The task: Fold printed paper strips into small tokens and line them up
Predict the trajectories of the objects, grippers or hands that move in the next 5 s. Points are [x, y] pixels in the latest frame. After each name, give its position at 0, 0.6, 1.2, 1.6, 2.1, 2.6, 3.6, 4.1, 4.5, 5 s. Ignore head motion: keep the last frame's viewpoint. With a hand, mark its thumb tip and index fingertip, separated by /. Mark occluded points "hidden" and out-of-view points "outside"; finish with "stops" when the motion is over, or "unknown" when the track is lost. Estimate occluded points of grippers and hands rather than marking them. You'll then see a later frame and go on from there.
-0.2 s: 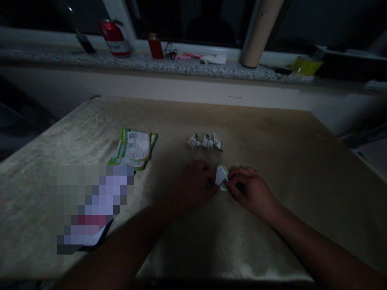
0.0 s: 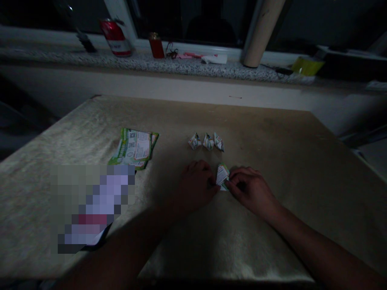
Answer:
left hand: [218, 188]/[214, 185] [213, 181]/[213, 181] [216, 187]/[214, 184] [216, 187]/[215, 186] [215, 187]/[214, 187] [215, 187]/[214, 186] [221, 184]/[215, 185] stops

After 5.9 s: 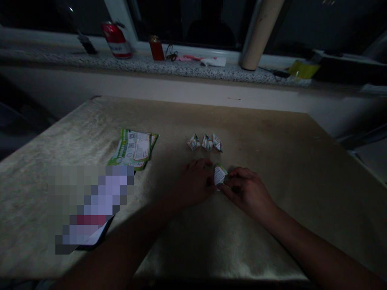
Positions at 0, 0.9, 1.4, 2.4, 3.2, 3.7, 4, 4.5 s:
green and white printed paper piece: [220, 177] [220, 178] [221, 180] [224, 181] [224, 183] [229, 179] [223, 184] [225, 188]
left hand: [215, 188]/[214, 185] [212, 188]/[214, 186] [212, 189]/[213, 186] [216, 187]/[213, 184] [218, 192]/[221, 182] [222, 178]/[223, 176] [221, 177]/[221, 177] [221, 182]/[219, 179]
right hand: [221, 188]/[223, 187] [223, 189]/[223, 186] [231, 189]/[223, 186] [235, 193]/[227, 180] [229, 197]/[224, 186] [237, 180]/[232, 182] [231, 181]/[233, 188] [225, 179]/[229, 179]

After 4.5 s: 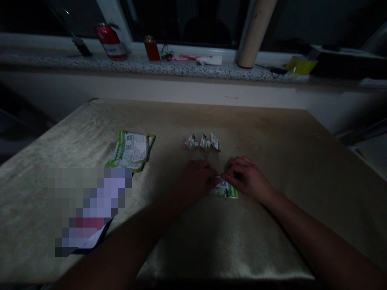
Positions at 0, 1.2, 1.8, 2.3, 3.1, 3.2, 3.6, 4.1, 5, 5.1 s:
left hand: [220, 181]/[217, 178] [227, 189]/[221, 185] [227, 191]/[220, 186] [227, 192]/[221, 186] [227, 193]/[220, 187] [227, 193]/[220, 187] [227, 194]/[220, 187] [229, 198]/[221, 186] [228, 205]/[222, 186] [229, 205]/[222, 186]
right hand: [224, 178]/[228, 178] [223, 181]/[229, 176] [232, 186]/[231, 180] [228, 178]/[233, 176] [222, 180]/[230, 176] [224, 184]/[231, 178] [232, 191]/[230, 180] [242, 201]/[229, 178] [232, 178]/[223, 180] [232, 178]/[223, 180]

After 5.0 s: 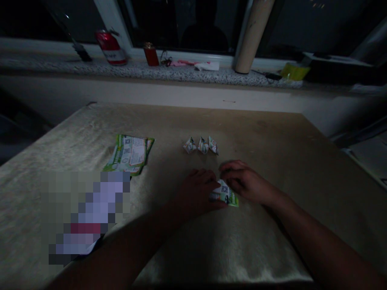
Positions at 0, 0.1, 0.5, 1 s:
left hand: [226, 208]/[220, 189] [227, 208]/[220, 189] [227, 208]/[220, 190] [224, 196]/[220, 194]

